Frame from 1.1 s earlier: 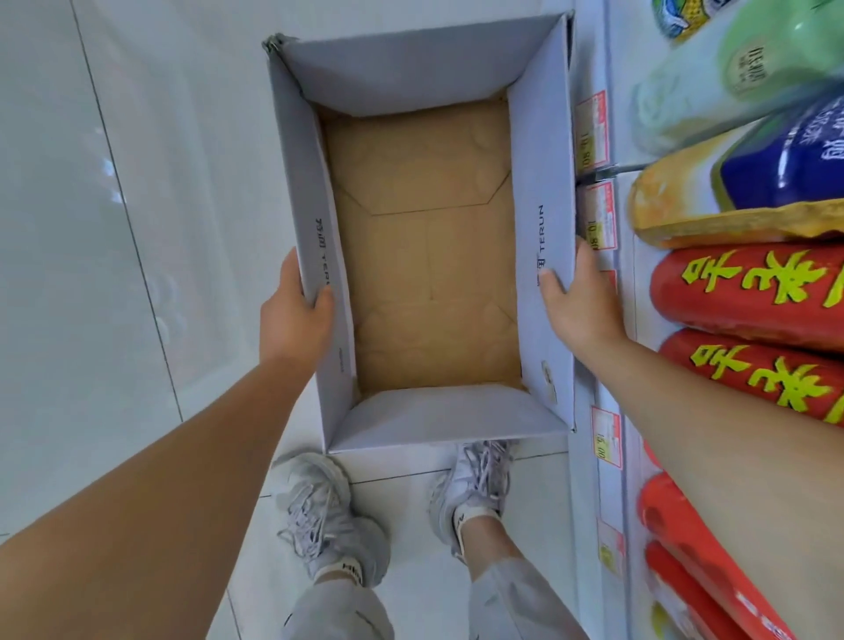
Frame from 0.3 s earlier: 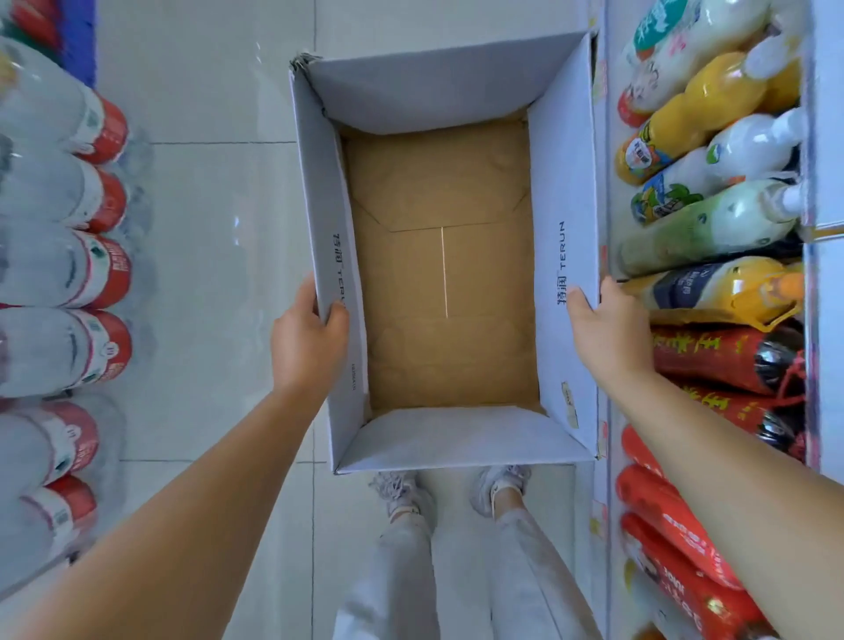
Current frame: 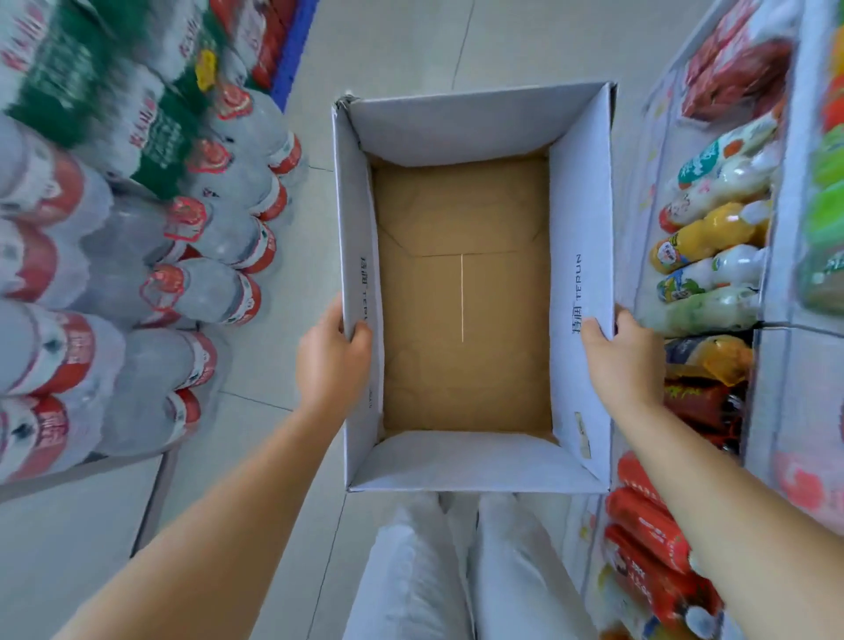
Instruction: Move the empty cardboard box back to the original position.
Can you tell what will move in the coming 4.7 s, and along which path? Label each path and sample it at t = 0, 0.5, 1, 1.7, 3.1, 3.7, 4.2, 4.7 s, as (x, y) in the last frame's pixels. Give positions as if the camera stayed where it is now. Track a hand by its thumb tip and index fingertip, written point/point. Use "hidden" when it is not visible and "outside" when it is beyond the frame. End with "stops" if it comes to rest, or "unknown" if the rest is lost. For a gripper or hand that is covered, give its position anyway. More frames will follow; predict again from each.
empty white cardboard box: (468, 293) (219, 579) outside outside hidden hidden hidden hidden
left hand: (358, 326)/(359, 301) outside outside outside unknown
right hand: (591, 317)/(586, 318) (373, 449)/(389, 471) outside outside unknown

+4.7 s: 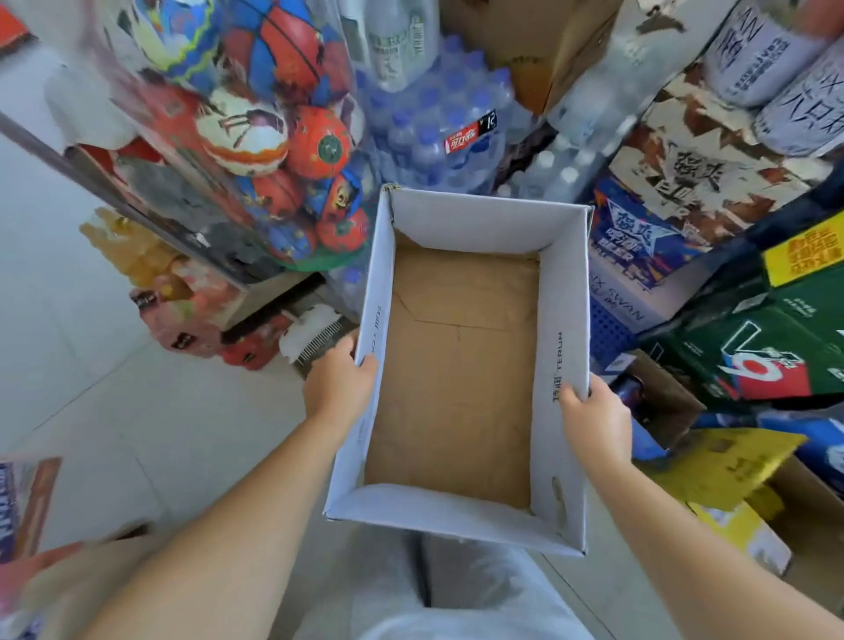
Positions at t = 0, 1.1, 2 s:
empty white cardboard box: (459, 369) (461, 254) (453, 261)
left hand: (365, 356)/(366, 343) (408, 213)/(414, 209) (405, 217)/(404, 203)
right hand: (570, 383)/(562, 380) (508, 312)/(509, 310) (493, 306)/(514, 316)

